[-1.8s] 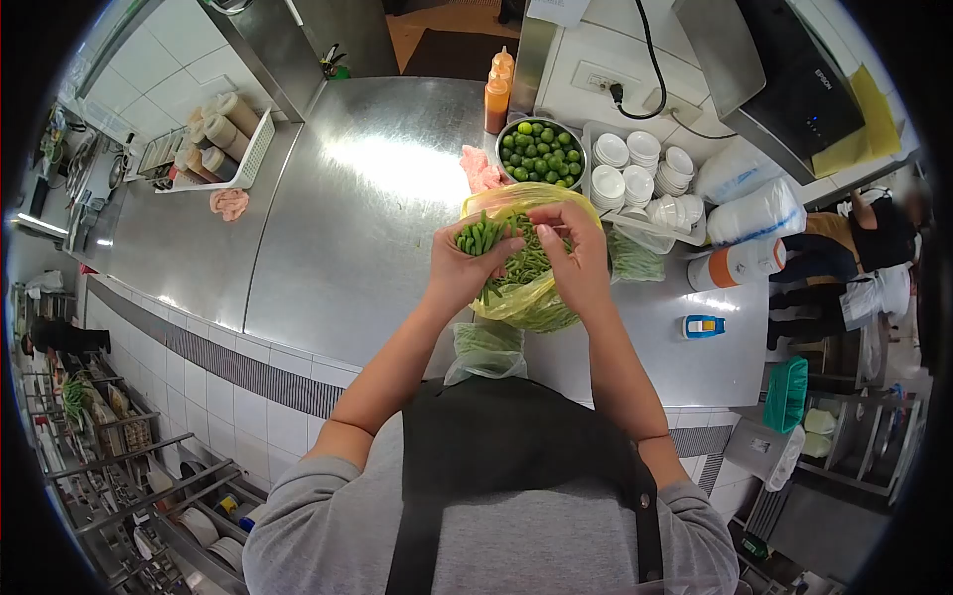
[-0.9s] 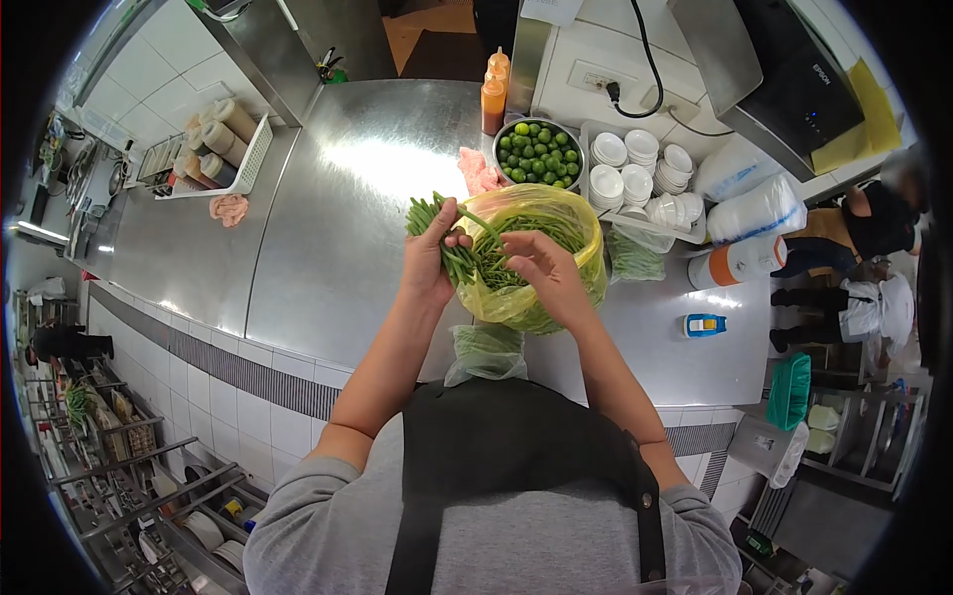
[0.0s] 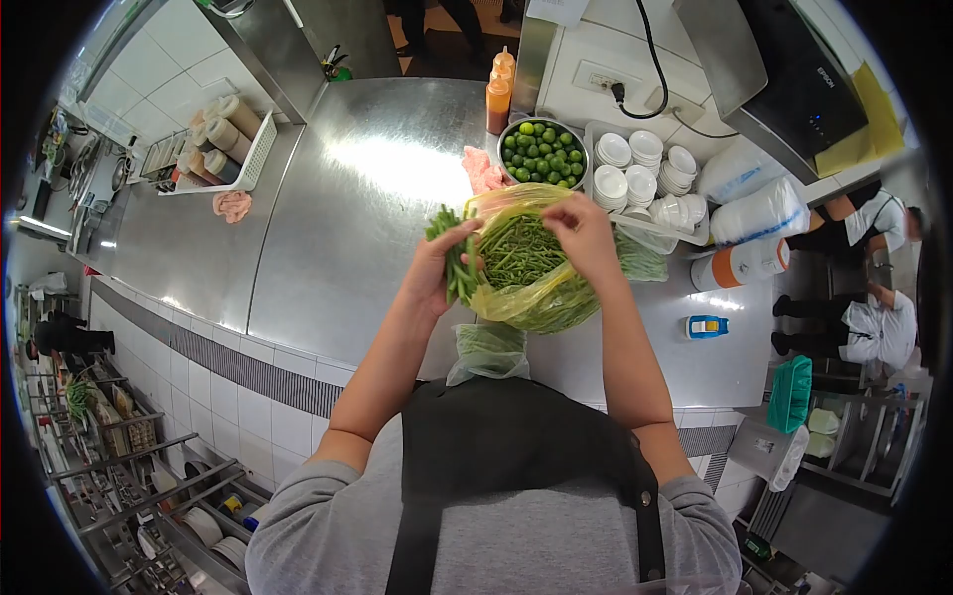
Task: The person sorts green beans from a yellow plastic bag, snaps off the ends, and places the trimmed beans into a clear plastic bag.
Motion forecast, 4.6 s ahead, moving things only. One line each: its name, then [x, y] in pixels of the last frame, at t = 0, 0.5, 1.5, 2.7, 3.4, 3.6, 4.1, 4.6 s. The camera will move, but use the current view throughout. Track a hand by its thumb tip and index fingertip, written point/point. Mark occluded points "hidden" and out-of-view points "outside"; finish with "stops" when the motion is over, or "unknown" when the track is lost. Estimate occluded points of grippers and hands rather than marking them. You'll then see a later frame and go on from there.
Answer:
bunch of green beans: [453, 250] [445, 250] [476, 254] [445, 243] [479, 248] [457, 242] [449, 241] [471, 255]
left hand: [469, 225]/[475, 227] [457, 218]/[464, 218] [516, 254]/[513, 248] [444, 211]/[447, 209] [513, 243]/[509, 235] [485, 223]/[483, 214] [462, 213]/[460, 203] [477, 221]/[479, 235]
right hand: [553, 219]/[550, 215] [496, 243]/[485, 231] [557, 214]/[571, 222] [490, 230]/[497, 229] [536, 212]/[547, 214] [516, 242]/[521, 245] [501, 263]/[503, 258] [555, 229]/[552, 223]

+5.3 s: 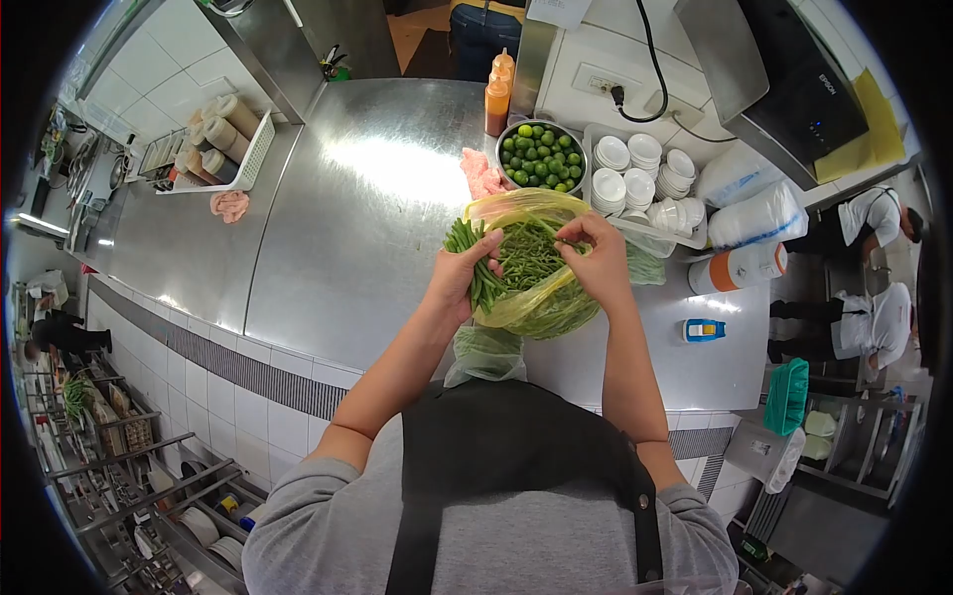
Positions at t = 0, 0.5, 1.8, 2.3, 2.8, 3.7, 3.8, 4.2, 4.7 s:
bunch of green beans: [474, 256] [473, 252] [480, 260] [479, 264] [456, 247] [445, 244] [449, 246] [437, 241] [477, 270]
left hand: [498, 236]/[493, 241] [507, 238]/[501, 231] [521, 260]/[515, 257] [515, 256]/[512, 251] [459, 212]/[476, 215] [451, 211]/[453, 208] [457, 216]/[458, 213] [441, 209]/[440, 205] [483, 240]/[493, 241]
right hand: [561, 246]/[564, 239] [525, 268]/[528, 259] [531, 242]/[530, 235] [558, 225]/[566, 229] [506, 282]/[505, 275] [499, 280]/[504, 278] [502, 283]/[508, 282] [525, 255]/[535, 262] [553, 238]/[540, 226]

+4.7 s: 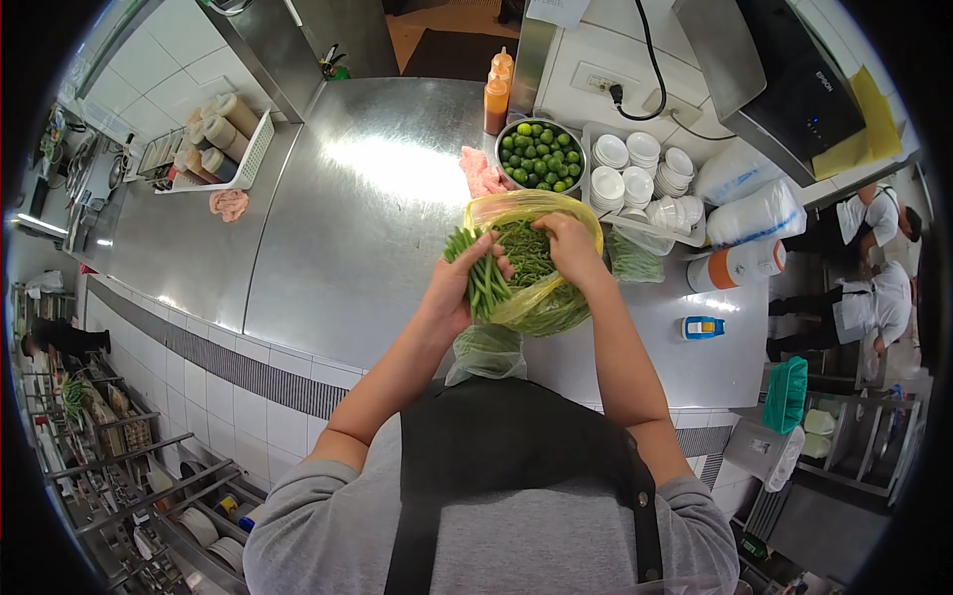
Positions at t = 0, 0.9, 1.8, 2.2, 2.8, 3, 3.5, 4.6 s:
bunch of green beans: [476, 266] [466, 237] [463, 258] [465, 255] [478, 249] [482, 253] [452, 238] [443, 240]
left hand: [483, 237]/[493, 237] [499, 232]/[495, 226] [471, 228]/[477, 228] [490, 229]/[487, 233] [518, 250]/[510, 241] [521, 254]/[513, 243] [459, 207]/[465, 201] [445, 207]/[450, 206]
right hand: [552, 235]/[540, 224] [534, 228]/[537, 223] [548, 223]/[540, 216] [547, 237]/[548, 229] [530, 228]/[532, 222] [522, 227]/[528, 219] [523, 254]/[517, 247] [497, 263]/[501, 250]

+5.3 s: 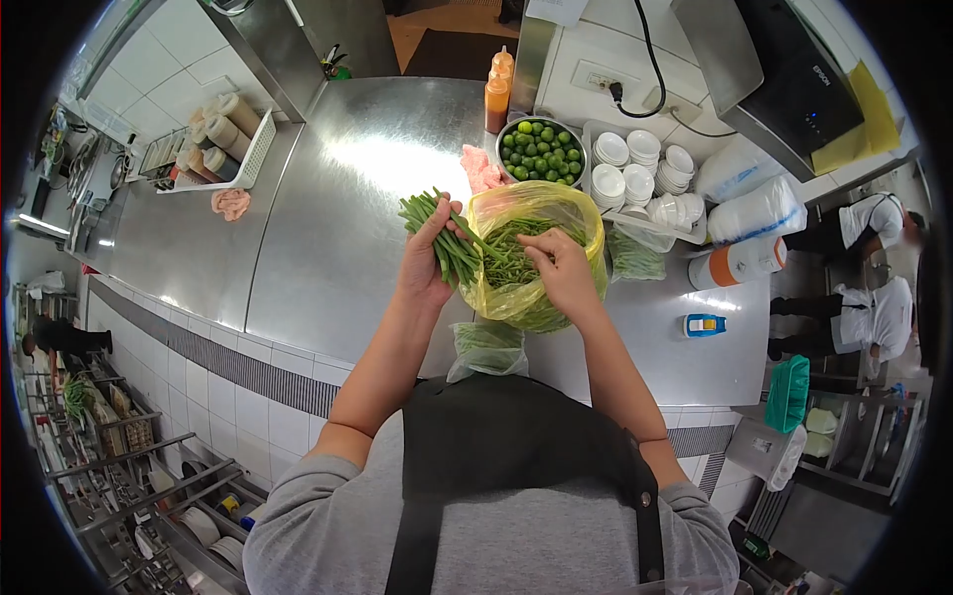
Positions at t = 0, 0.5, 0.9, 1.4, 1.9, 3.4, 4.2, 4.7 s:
bunch of green beans: [441, 235] [473, 269] [505, 333] [533, 354] [557, 351] [675, 349] [665, 435] [661, 422]
clear plastic bag of trimmed beans: [488, 348] [488, 348] [488, 348] [488, 348] [488, 348] [498, 337] [649, 290] [655, 278]
left hand: [441, 203]/[445, 199] [474, 237]/[485, 235] [530, 315]/[531, 309] [535, 400]/[548, 366] [520, 385]/[548, 362] [488, 359]/[503, 354] [662, 258]/[663, 251] [798, 200]/[803, 180]
right hand: [526, 248]/[523, 243] [546, 247]/[546, 242] [533, 274]/[543, 222] [519, 372]/[492, 337] [576, 308]/[569, 317] [708, 325]/[704, 331] [690, 425]/[686, 427] [681, 408]/[677, 411]

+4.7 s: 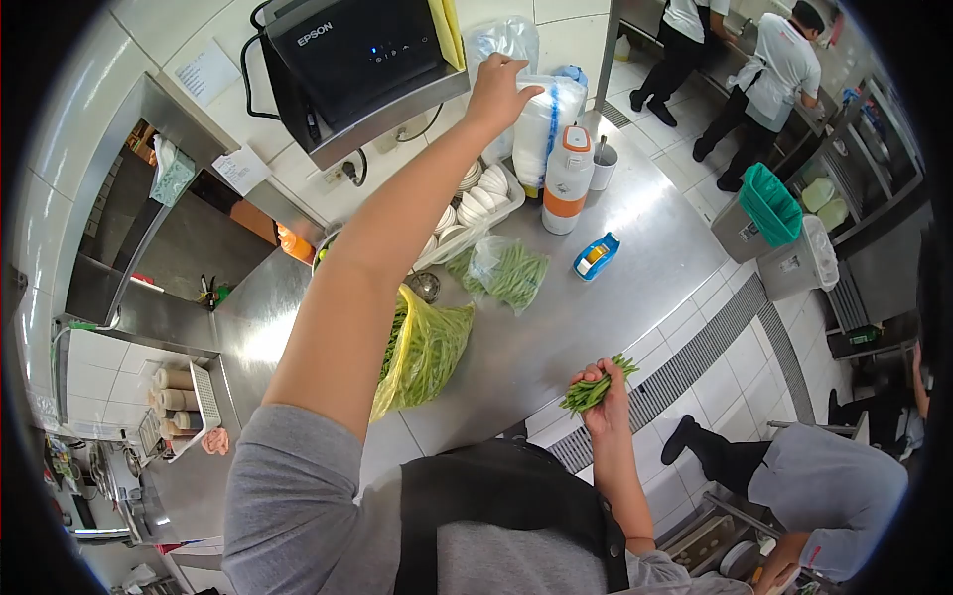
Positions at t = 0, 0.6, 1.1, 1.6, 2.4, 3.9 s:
bunch of green beans: [594, 387] [587, 388] [542, 355] [364, 441] [327, 436] [331, 415]
clear plastic bag with blue print: [500, 45] [582, 38] [326, 322] [335, 431] [299, 456] [309, 430]
left hand: [536, 84]/[523, 62] outside [267, 375]/[268, 372] [314, 455]/[311, 450] [330, 453]/[310, 427] [345, 450]/[343, 426]
right hand: [607, 359]/[602, 366] [597, 357]/[595, 365] [540, 322]/[539, 331] [345, 427]/[350, 428] [312, 412]/[315, 417] [333, 424]/[331, 413]

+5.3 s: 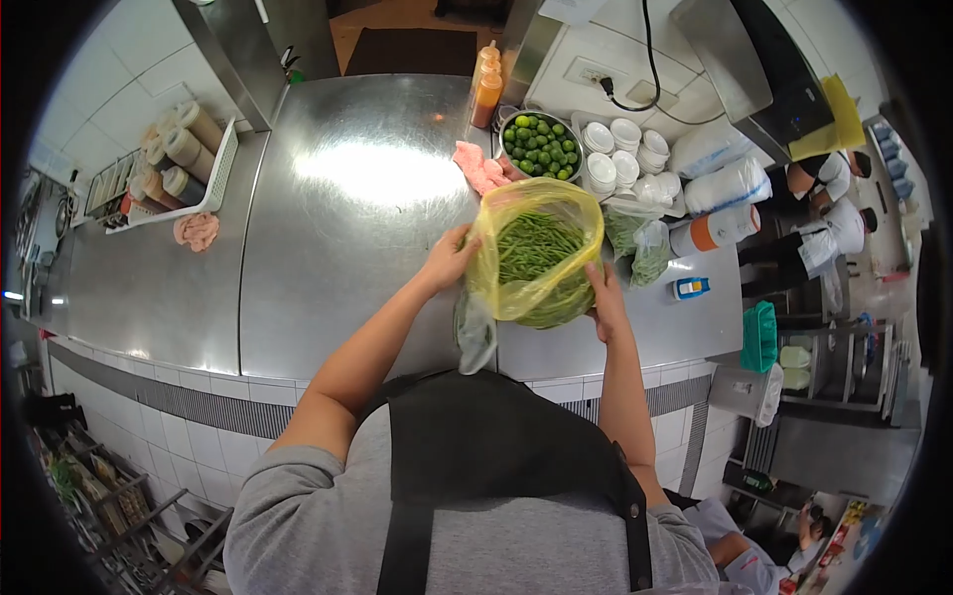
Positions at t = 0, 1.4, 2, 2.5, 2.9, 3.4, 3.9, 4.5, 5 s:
yellow plastic bag of green beans: [538, 253] [475, 298] stops
a few green beans: hidden [481, 262] [456, 258] [441, 258] [441, 279] [435, 276] [449, 269] [437, 239] [448, 283]
left hand: [479, 236]/[477, 230] [481, 276]/[483, 265] [457, 247]/[456, 237] [445, 247]/[449, 242] [451, 286]/[445, 279] [460, 287]/[448, 279] [475, 277]/[467, 270] [435, 222]/[440, 217] [459, 254]/[465, 255]
right hand: [592, 262]/[593, 259] [504, 268]/[503, 261] [476, 289]/[478, 280] [484, 294]/[480, 287] [466, 267]/[467, 265] [476, 266]/[473, 271] [486, 257]/[493, 257] [468, 309]/[461, 299] [475, 299]/[474, 286]

